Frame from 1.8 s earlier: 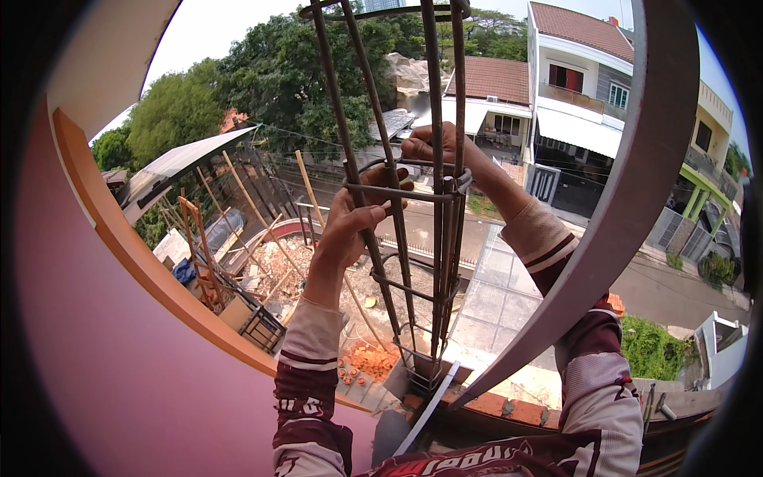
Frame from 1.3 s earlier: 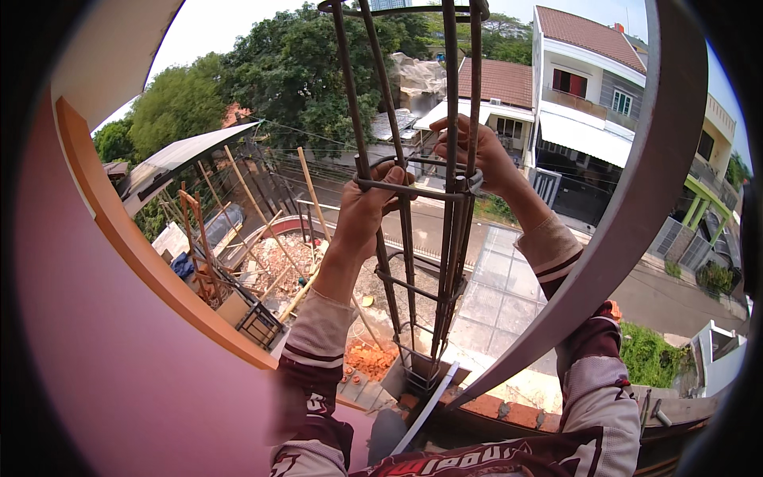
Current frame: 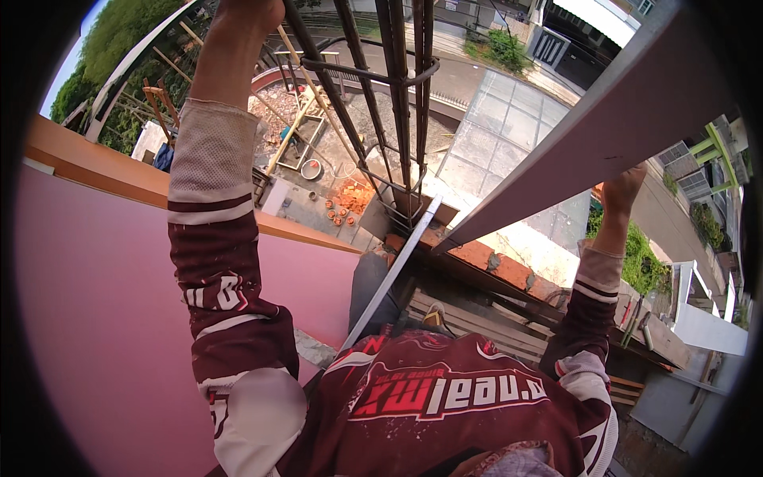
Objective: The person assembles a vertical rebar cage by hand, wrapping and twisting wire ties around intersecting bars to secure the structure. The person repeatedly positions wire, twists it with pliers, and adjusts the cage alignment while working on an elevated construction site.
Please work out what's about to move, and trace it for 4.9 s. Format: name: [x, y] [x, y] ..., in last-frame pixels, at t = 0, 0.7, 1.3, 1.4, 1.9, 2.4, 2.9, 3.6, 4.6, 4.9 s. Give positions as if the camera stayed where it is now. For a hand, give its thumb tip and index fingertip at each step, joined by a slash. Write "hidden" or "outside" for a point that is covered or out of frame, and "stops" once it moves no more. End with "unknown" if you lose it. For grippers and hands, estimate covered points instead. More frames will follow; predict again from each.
green-handled pliers: [632, 324] [632, 324] [633, 311] [636, 319] [651, 213] outside outside outside outside outside
right hand: [612, 137]/[607, 126] [618, 314]/[625, 315] [626, 325]/[635, 324] [625, 322]/[633, 323] [629, 213]/[625, 205] outside outside outside outside outside

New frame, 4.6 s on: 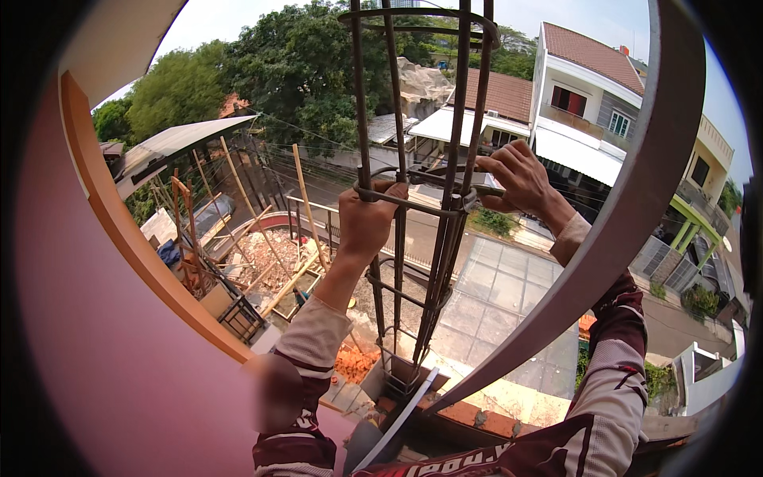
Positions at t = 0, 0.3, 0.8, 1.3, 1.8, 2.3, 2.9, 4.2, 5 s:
green-handled pliers: [460, 178] [458, 181] [457, 199] [448, 196] [460, 203] [455, 193] [457, 209] [451, 198] [453, 200]
left hand: [401, 185]/[400, 188] [402, 186]/[396, 182] [409, 190]/[393, 174] [419, 242]/[421, 236] [453, 179]/[462, 174] [439, 165]/[450, 179] [443, 176]/[448, 184] [449, 180]/[452, 175] [451, 180]/[454, 173]
right hand: [482, 195]/[480, 156] [472, 176]/[478, 144] [473, 237]/[478, 236] [462, 235]/[475, 223] [460, 240]/[469, 235] [474, 229]/[478, 183] [461, 245]/[456, 248] [448, 207]/[466, 183] [464, 224]/[470, 188]

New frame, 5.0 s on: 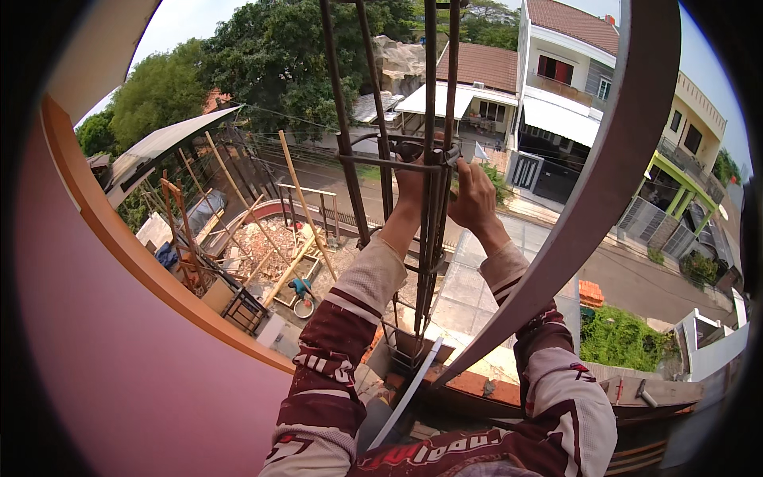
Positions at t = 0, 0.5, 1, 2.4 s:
green-handled pliers: [440, 166] [442, 174] [441, 197] [498, 382]
left hand: [436, 145]/[438, 139] [433, 151]/[432, 148] [425, 153]/[430, 155] [496, 378]/[501, 378]
right hand: [454, 189]/[457, 153] [436, 208]/[446, 178] [438, 212]/[439, 189] [500, 415]/[489, 405]

